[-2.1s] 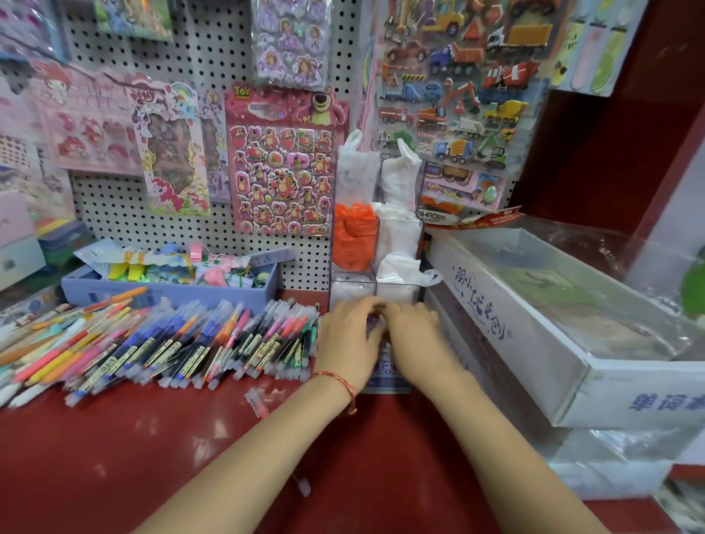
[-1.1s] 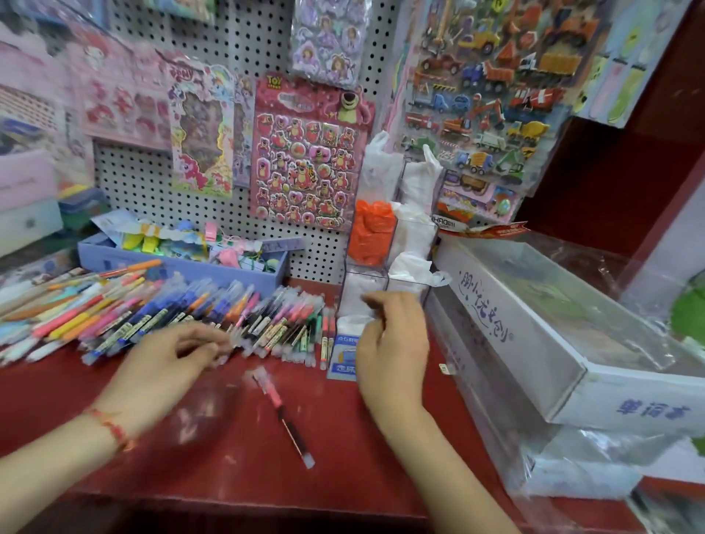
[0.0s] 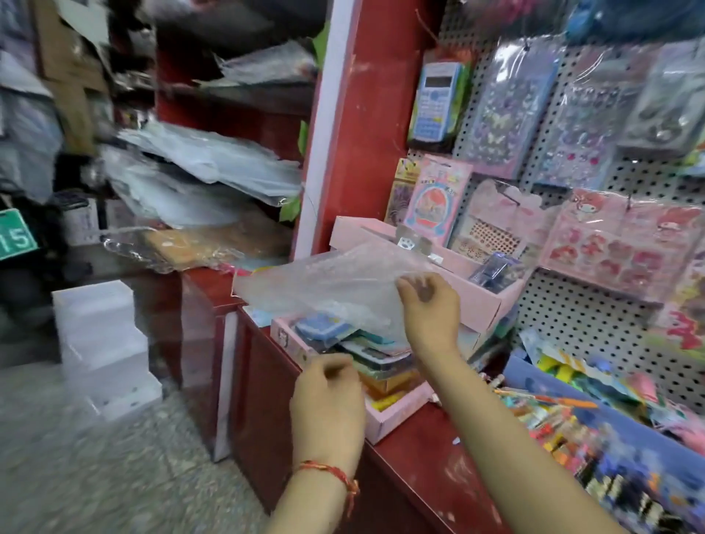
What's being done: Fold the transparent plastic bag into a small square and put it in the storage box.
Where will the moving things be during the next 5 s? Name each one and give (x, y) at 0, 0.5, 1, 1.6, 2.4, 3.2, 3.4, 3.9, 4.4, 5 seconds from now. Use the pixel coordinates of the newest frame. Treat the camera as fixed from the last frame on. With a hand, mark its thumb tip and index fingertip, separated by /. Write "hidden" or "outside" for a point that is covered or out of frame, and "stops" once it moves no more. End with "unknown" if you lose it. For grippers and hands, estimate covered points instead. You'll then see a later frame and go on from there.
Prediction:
transparent plastic bag: (336, 286) (572, 496) outside outside outside outside outside outside outside outside
left hand: (346, 362)/(359, 356) (504, 361)/(507, 361) (540, 408)/(566, 470) (529, 419)/(519, 415) outside outside outside (521, 479)/(551, 506) (425, 407)/(445, 413) outside
right hand: (401, 279)/(402, 281) outside outside outside outside outside outside outside outside outside

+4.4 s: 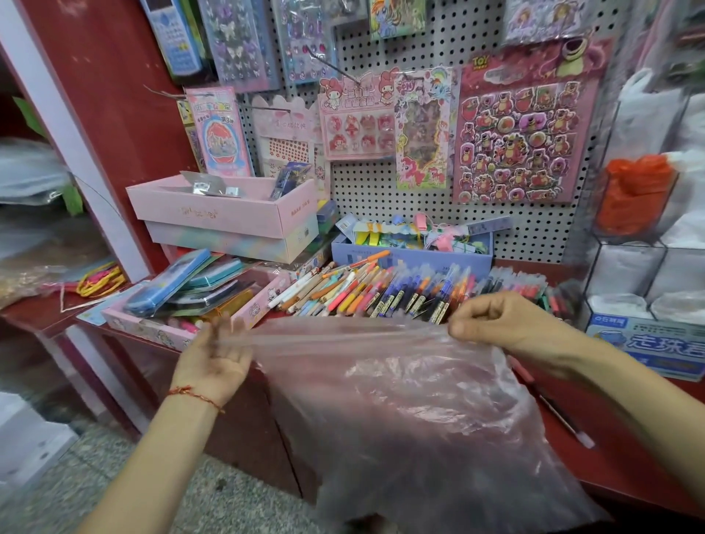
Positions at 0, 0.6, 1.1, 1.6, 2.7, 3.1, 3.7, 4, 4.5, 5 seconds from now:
transparent plastic bag: (419, 418) (396, 434) (373, 397) (343, 313) (402, 333) (389, 350) (380, 389) (379, 401) (362, 406) (294, 359)
left hand: (218, 313)/(225, 310) (407, 326)/(401, 334) (305, 253)/(310, 269) (198, 165)/(216, 184) (221, 219)/(232, 237) (242, 250)/(259, 250) (306, 258)/(295, 249) (318, 240)/(340, 255) (336, 243)/(336, 252) (211, 210)/(223, 241)
right hand: (443, 333)/(447, 342) (385, 356)/(367, 300) (415, 302)/(395, 285) (548, 188)/(461, 253) (510, 197)/(504, 192) (462, 219)/(469, 229) (364, 293)/(399, 307) (352, 307)/(378, 273) (315, 329)/(382, 343) (444, 371)/(440, 385)

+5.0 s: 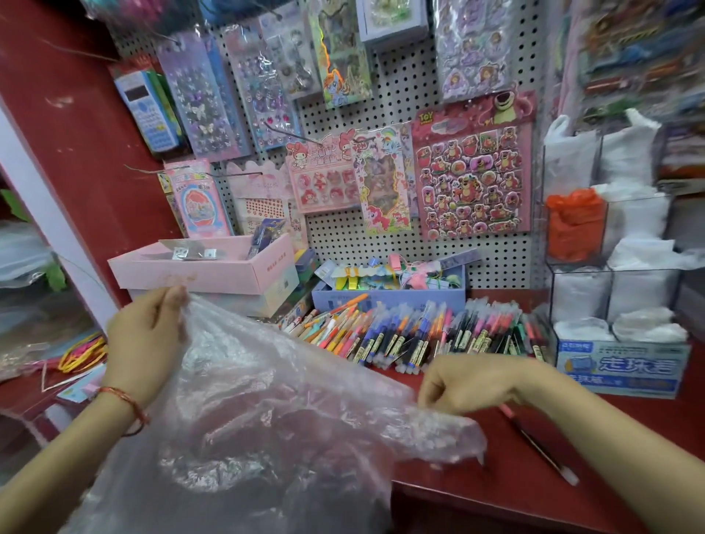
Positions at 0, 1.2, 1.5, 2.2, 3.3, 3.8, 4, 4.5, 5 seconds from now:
transparent plastic bag: (264, 424) (301, 426) (295, 438) (319, 427) (332, 447) (330, 437) (337, 441) (328, 453) (332, 448)
left hand: (177, 283)/(191, 312) (182, 468)/(178, 488) (179, 458)/(180, 469) (187, 463)/(186, 477) (227, 522)/(254, 461) (241, 439)/(251, 484) (242, 455)/(240, 495) (245, 433)/(238, 446) (225, 428)/(223, 454)
right hand: (419, 418)/(417, 434) (341, 449)/(334, 408) (318, 469)/(352, 418) (490, 483)/(447, 451) (374, 468)/(387, 490) (346, 395)/(365, 388) (347, 399)/(363, 395) (338, 424)/(362, 418) (349, 404)/(381, 403)

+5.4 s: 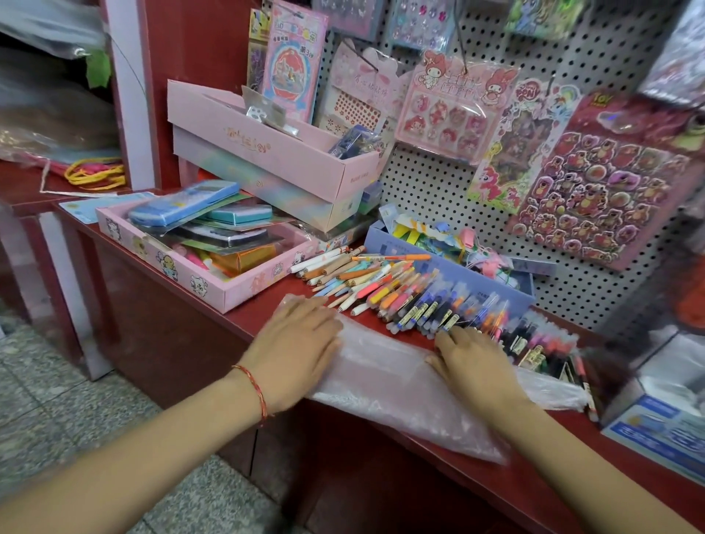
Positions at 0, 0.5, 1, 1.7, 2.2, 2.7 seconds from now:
transparent plastic bag: (391, 380) (394, 374) (395, 377) (402, 360) (397, 350) (405, 360)
left hand: (333, 339)/(331, 331) (324, 353)/(330, 310) (317, 425)/(327, 354) (281, 327)/(290, 346) (285, 296)/(286, 313) (364, 356)/(357, 343)
right hand: (443, 383)/(451, 364) (379, 387)/(380, 333) (444, 417)/(432, 345) (445, 414)/(431, 379) (474, 367)/(487, 389) (466, 361)/(477, 371)

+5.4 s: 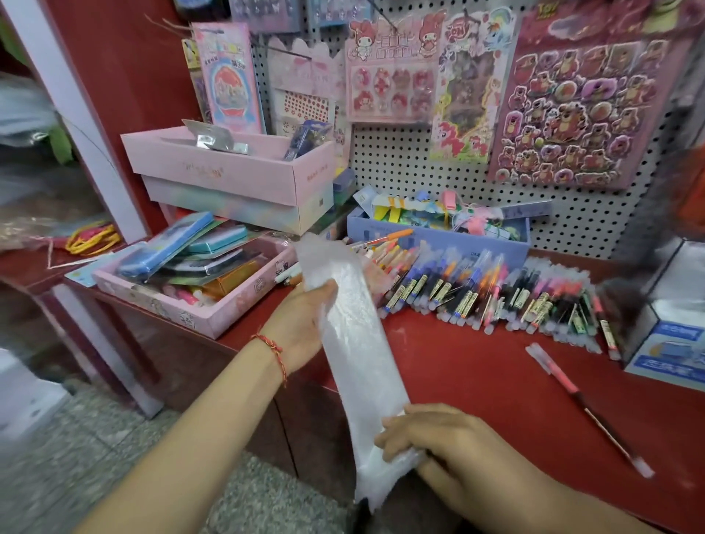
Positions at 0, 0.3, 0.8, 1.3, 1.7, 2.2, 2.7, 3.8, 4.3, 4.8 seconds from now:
transparent plastic bag: (358, 363) (349, 324) (367, 331) (371, 333) (373, 335) (359, 348) (354, 350) (349, 376) (351, 370) (355, 369)
left hand: (340, 282)/(354, 272) (333, 243)/(344, 237) (382, 366)/(403, 432) (389, 385)/(406, 423) (377, 405)/(398, 427) (358, 373)/(410, 424) (376, 389)/(400, 424) (379, 411)/(396, 407) (366, 391)/(397, 400) (369, 382)/(391, 379)
right hand: (398, 450)/(372, 445) (405, 457)/(376, 443) (395, 417)/(384, 419) (398, 390)/(394, 355) (398, 439)/(378, 411) (389, 394)/(381, 382) (392, 403)/(380, 390) (381, 393)/(371, 374) (378, 417)/(351, 413) (388, 392)/(378, 369)

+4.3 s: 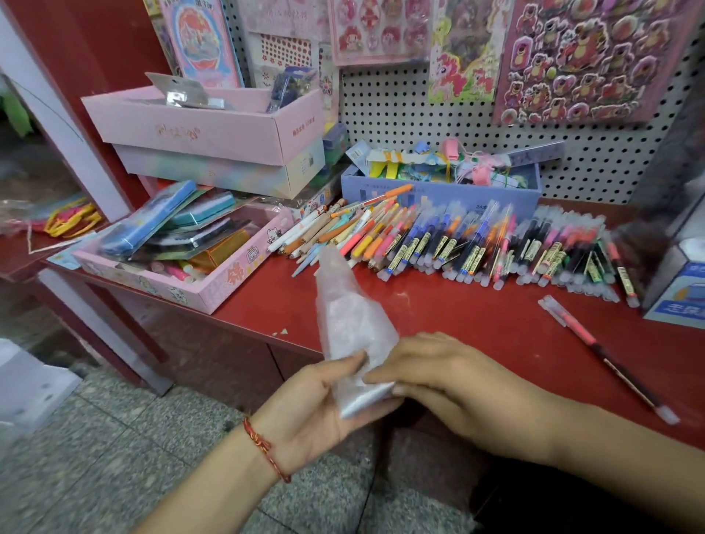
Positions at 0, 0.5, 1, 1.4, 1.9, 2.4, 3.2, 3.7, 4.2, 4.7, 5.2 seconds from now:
transparent plastic bag: (355, 336) (360, 334) (359, 323) (374, 338) (362, 363) (418, 341) outside outside outside outside outside
left hand: (372, 357)/(406, 363) (375, 347)/(398, 343) (382, 337)/(404, 347) (390, 334)/(409, 337) (369, 358)/(394, 345) (424, 328)/(420, 299) (688, 243)/outside outside outside outside outside
right hand: (387, 383)/(357, 380) (396, 356)/(384, 333) (385, 360)/(372, 360) (391, 353)/(396, 339) (383, 380)/(375, 377) (423, 339)/(425, 340) (683, 243)/outside outside outside outside outside

